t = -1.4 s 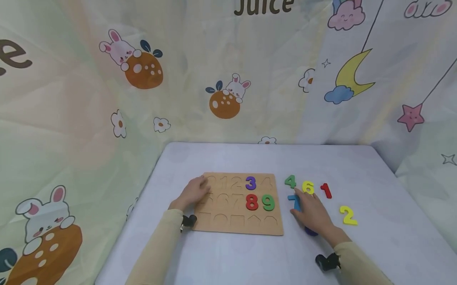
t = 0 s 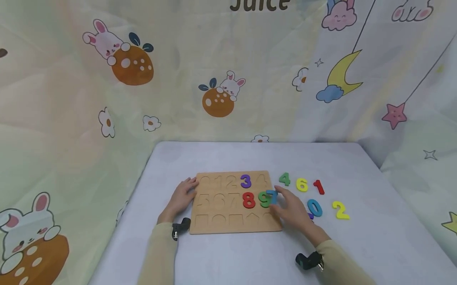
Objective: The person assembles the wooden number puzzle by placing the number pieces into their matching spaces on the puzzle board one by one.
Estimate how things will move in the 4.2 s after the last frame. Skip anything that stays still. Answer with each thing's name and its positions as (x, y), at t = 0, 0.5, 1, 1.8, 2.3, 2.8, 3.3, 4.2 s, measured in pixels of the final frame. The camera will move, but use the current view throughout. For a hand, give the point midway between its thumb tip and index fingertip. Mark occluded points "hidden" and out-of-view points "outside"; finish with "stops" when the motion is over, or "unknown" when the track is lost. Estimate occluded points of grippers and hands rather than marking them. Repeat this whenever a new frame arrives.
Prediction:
blue number 7 piece: (273, 196) (249, 195) (239, 197) (234, 199) stops
right hand: (274, 197) (250, 196) (240, 197) (234, 199) (233, 199) (234, 200) (234, 200) (274, 198)

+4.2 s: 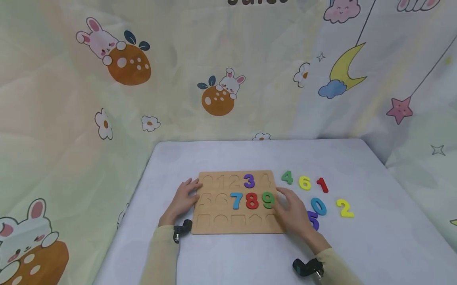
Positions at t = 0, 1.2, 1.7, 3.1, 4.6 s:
blue number 0 piece: (318, 206) (318, 207) (318, 208) (314, 202) (272, 195)
right hand: (277, 198) (323, 210) (320, 210) (316, 198) (272, 193)

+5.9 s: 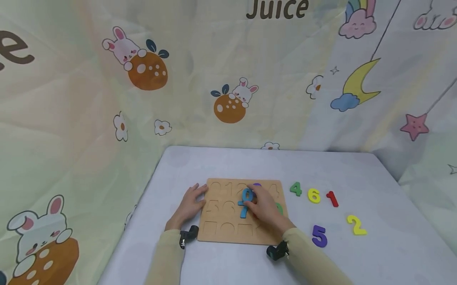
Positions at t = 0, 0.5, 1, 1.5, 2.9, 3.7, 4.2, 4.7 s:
blue number 0 piece: (247, 196) (237, 194) (230, 192) (227, 190) (216, 188) stops
right hand: (247, 195) (237, 193) (229, 191) (226, 189) (215, 186) (237, 178) (264, 181) (283, 185)

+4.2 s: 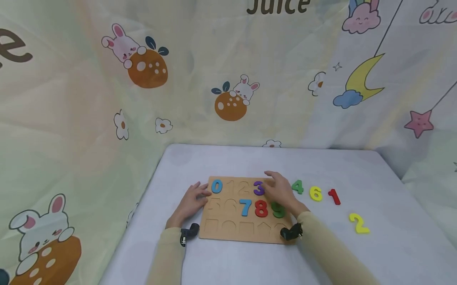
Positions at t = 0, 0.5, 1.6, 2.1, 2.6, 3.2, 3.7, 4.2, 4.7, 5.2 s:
green number 4 piece: (298, 187) hidden (297, 187) (297, 187) (291, 187) (283, 187) (276, 188) stops
right hand: (265, 179) (284, 183) (300, 186) (301, 187) (295, 187) (287, 187) (281, 187) (279, 188) unknown

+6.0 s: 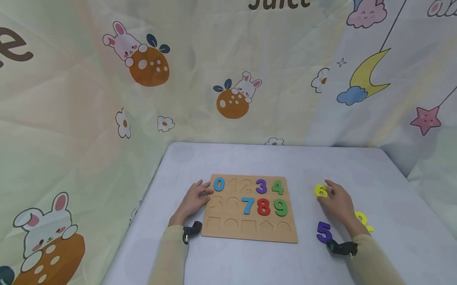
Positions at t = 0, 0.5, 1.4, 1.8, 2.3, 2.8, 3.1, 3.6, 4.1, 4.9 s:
yellow number 6 piece: (321, 191) (321, 191) (305, 192) (295, 193) (282, 191) (271, 191) (257, 192) (243, 199) (235, 203) (232, 204)
right hand: (325, 190) (325, 191) (308, 190) (298, 192) (285, 191) (272, 191) (258, 193) (243, 199) (235, 204) (232, 205)

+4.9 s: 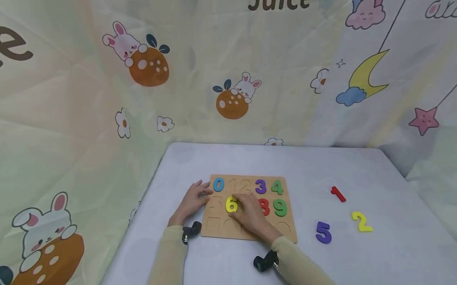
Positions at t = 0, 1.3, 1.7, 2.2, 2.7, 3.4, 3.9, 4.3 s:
red number 1 piece: (338, 194) (338, 194) (338, 194) (338, 192) (338, 193) (333, 191) (322, 190) (305, 184)
right hand: (232, 205) (280, 188) (308, 188) (338, 189) (341, 193) (336, 192) (324, 190) (308, 184)

